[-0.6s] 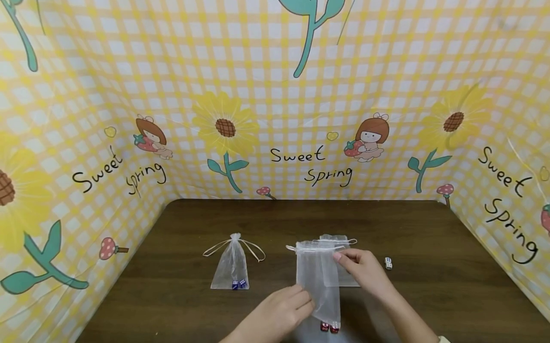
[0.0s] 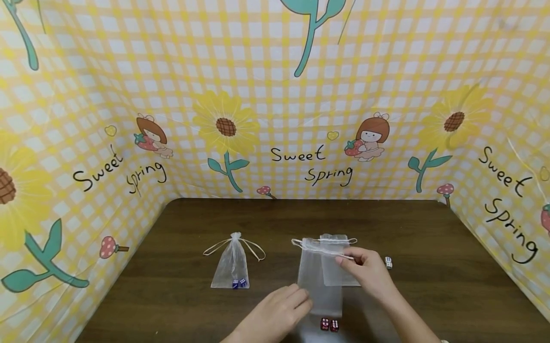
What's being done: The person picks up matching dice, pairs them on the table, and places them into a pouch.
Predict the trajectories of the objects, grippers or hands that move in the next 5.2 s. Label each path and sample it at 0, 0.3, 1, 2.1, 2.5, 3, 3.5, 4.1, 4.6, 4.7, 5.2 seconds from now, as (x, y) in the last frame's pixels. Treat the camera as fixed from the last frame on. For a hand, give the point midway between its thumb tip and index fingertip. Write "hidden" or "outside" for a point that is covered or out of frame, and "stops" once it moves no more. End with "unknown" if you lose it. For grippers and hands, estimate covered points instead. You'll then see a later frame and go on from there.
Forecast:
sheer white drawstring pouch: (321, 276) (321, 272) (313, 275) (311, 279) (316, 285) (311, 289) (310, 289) (312, 289) (315, 286) (314, 287) (313, 291)
red die: (334, 325) (334, 325) (334, 325) (343, 304) (336, 265) (316, 286) (314, 293) (311, 301) hidden hidden hidden
red die: (325, 324) (325, 324) (325, 324) (325, 324) (325, 324) (325, 324) (325, 324) (330, 318) (329, 271) (323, 277) (318, 284)
left hand: (298, 301) (290, 270) (289, 271) (288, 275) (294, 282) (296, 284) (290, 280) (289, 283) (293, 281) stops
right hand: (326, 257) (326, 264) (316, 274) (333, 302) (329, 268) (310, 280) (325, 285) (321, 318) (317, 272) (310, 277) (306, 277)

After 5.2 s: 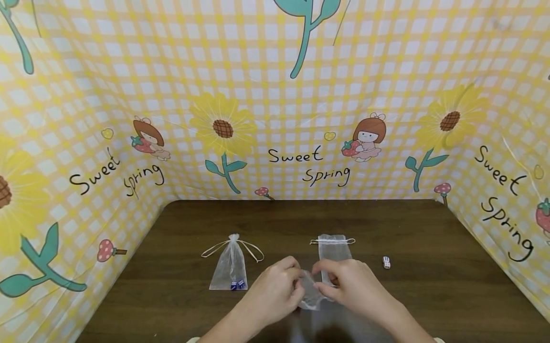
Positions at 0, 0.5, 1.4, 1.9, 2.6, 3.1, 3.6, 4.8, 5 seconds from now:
sheer white drawstring pouch: (310, 292) (306, 284) (310, 286) (315, 282) (312, 280) stops
red die: hidden (303, 294) (313, 305) (318, 300) (312, 295) stops
red die: (315, 285) (310, 291) (322, 301) (329, 298) (322, 294) stops
left hand: (291, 277) (291, 269) (286, 266) (280, 262) (273, 260) (267, 259) (260, 258) (251, 261) (251, 261)
right hand: (304, 278) (318, 287) (331, 274) (342, 266) (354, 262) (358, 261) (366, 261) stops

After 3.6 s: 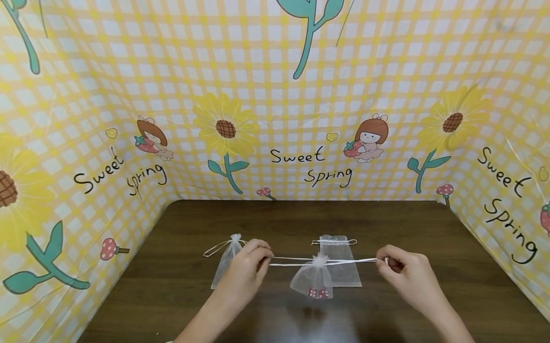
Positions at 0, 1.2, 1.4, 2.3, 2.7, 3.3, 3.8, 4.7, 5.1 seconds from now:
sheer white drawstring pouch: (314, 279) (312, 280) (312, 280) (292, 279) (286, 271) (288, 264) stops
red die: (314, 293) (313, 294) (312, 293) (293, 292) (287, 287) (289, 278) (290, 282) (290, 282) hidden
red die: (324, 293) (323, 293) (323, 292) (304, 290) (299, 285) (297, 279) (298, 281) (298, 281) hidden
left hand: (262, 257) (253, 260) (253, 261) (236, 260) (232, 252) (239, 242) (242, 242) (260, 255) (295, 277)
right hand: (368, 262) (366, 262) (366, 262) (340, 259) (323, 246) (317, 239) (312, 242) (371, 236) (389, 257)

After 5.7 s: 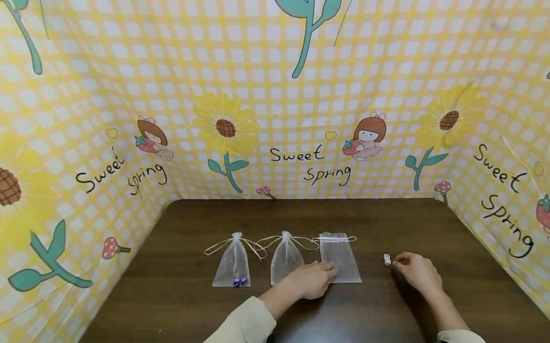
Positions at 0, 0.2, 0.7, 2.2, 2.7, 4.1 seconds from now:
white die: (388, 262) (388, 262) hidden (356, 273) (345, 295) (341, 308)
right hand: (382, 260) (379, 262) (377, 262) (347, 275) (335, 295) (365, 262)

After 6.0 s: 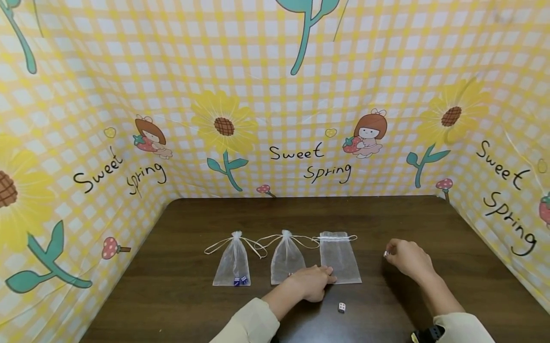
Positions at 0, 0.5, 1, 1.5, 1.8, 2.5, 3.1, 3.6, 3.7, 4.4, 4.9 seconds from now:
white die: (386, 253) (377, 253) (368, 266) (357, 285) (353, 299) (350, 308) stops
right hand: (375, 253) (366, 253) (357, 265) (347, 284) (343, 297) (341, 308) (347, 296) (348, 296) (348, 296) (348, 295) (350, 292)

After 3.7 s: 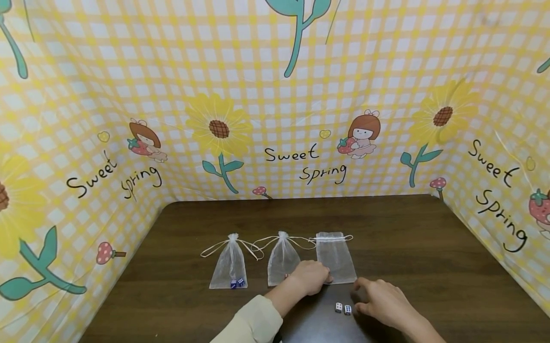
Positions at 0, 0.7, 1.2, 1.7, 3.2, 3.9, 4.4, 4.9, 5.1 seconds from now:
sheer white drawstring pouch: (334, 257) (335, 257) (335, 258) (329, 258) (342, 269) (330, 274) (325, 267) (319, 264) (319, 265)
left hand: (317, 279) (316, 278) (314, 278) (305, 276) (310, 266) (304, 253) (302, 253) (295, 252) (296, 252)
right hand: (344, 296) (345, 295) (346, 292) (350, 279) (345, 258) (337, 269) (337, 267) (338, 305) (338, 307)

